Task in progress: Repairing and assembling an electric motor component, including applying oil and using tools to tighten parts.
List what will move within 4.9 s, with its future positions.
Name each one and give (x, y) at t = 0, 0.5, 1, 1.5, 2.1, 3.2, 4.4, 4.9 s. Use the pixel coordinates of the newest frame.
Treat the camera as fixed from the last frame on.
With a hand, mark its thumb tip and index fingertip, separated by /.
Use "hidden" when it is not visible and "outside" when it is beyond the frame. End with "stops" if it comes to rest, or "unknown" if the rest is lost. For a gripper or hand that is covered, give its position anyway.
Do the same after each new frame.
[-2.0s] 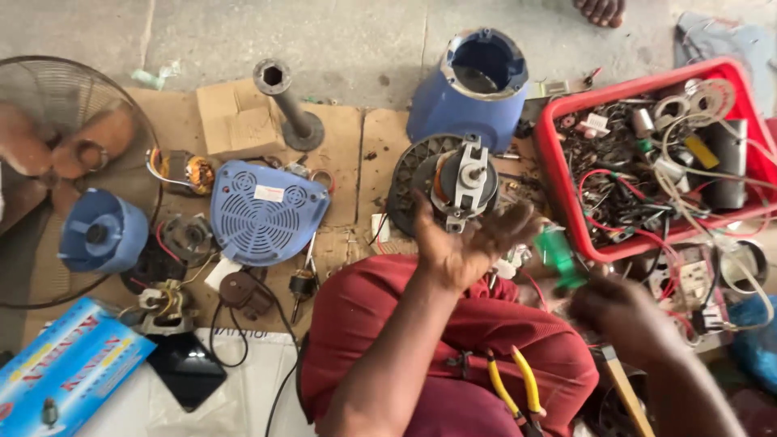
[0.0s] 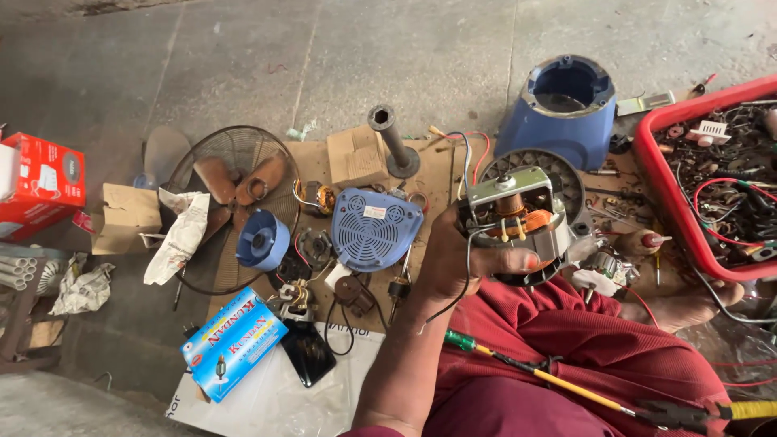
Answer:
electric motor with copper windings: (515, 225) (508, 228) (503, 215) (516, 218) (522, 222) (515, 210) (499, 188) (487, 188)
yellow-handled pliers: hidden hidden (766, 324) (621, 299) (628, 292) (608, 284) (565, 329) (557, 339)
left hand: (530, 262)/(527, 199) (511, 263)/(518, 194) (461, 202)/(500, 181) (473, 194)/(516, 185) (484, 197)/(531, 194) (475, 187)/(503, 181) (491, 215)/(512, 164) (466, 197)/(488, 156)

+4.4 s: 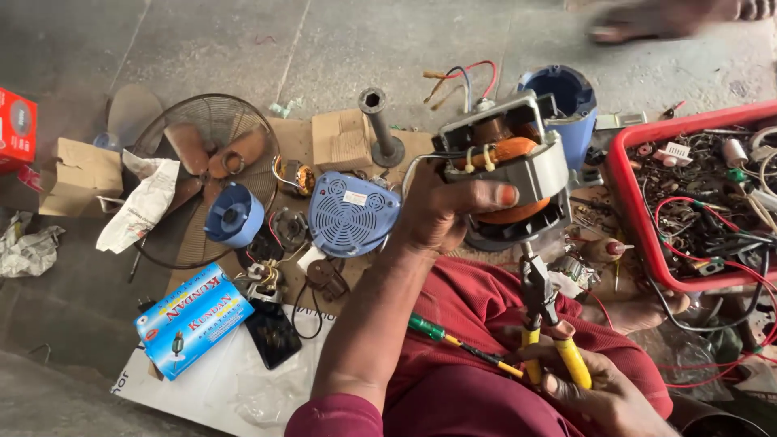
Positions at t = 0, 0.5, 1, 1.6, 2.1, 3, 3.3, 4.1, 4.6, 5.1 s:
electric motor with copper windings: (507, 170) (496, 168) (455, 117) (479, 126) (497, 147) (486, 173) (493, 175) (488, 183) (526, 200) (521, 199)
yellow-handled pliers: (546, 322) (538, 329) (552, 300) (522, 270) (524, 288) (523, 319) (562, 334) (594, 359) (638, 394) (638, 394)
left hand: (499, 195)/(521, 149) (477, 174)/(500, 137) (466, 133)/(470, 95) (503, 127)/(496, 98) (515, 171)/(513, 133) (486, 181)/(491, 152) (506, 210)/(498, 155) (492, 223)/(485, 163) (519, 206)/(524, 178) (518, 209)/(520, 179)
right hand: (544, 384)/(524, 356) (535, 326)/(532, 303) (543, 354)/(535, 323) (503, 314)/(516, 277) (503, 325)/(500, 321) (531, 352)/(523, 351) (569, 397)/(554, 370) unknown

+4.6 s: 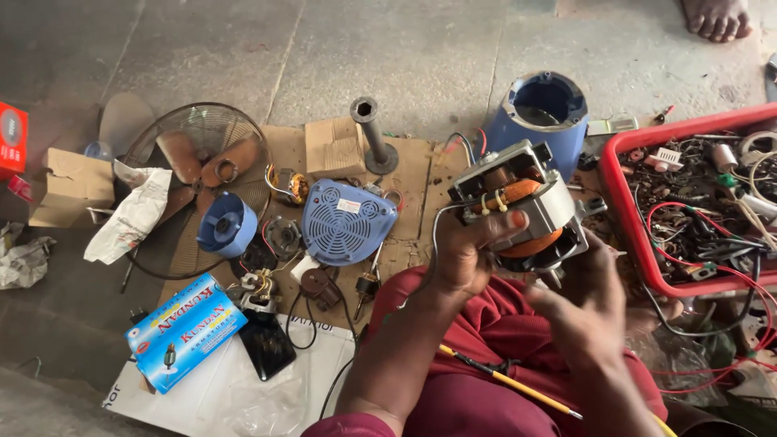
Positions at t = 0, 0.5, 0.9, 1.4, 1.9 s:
left hand: (515, 218)/(520, 188) (514, 220)/(516, 189) (517, 223)/(518, 196) (521, 224)/(516, 203) (517, 216)/(516, 189)
right hand: (537, 289)/(572, 231) (531, 275)/(557, 228) (539, 264)/(555, 221) (512, 271)/(554, 231) (558, 261)/(529, 229)

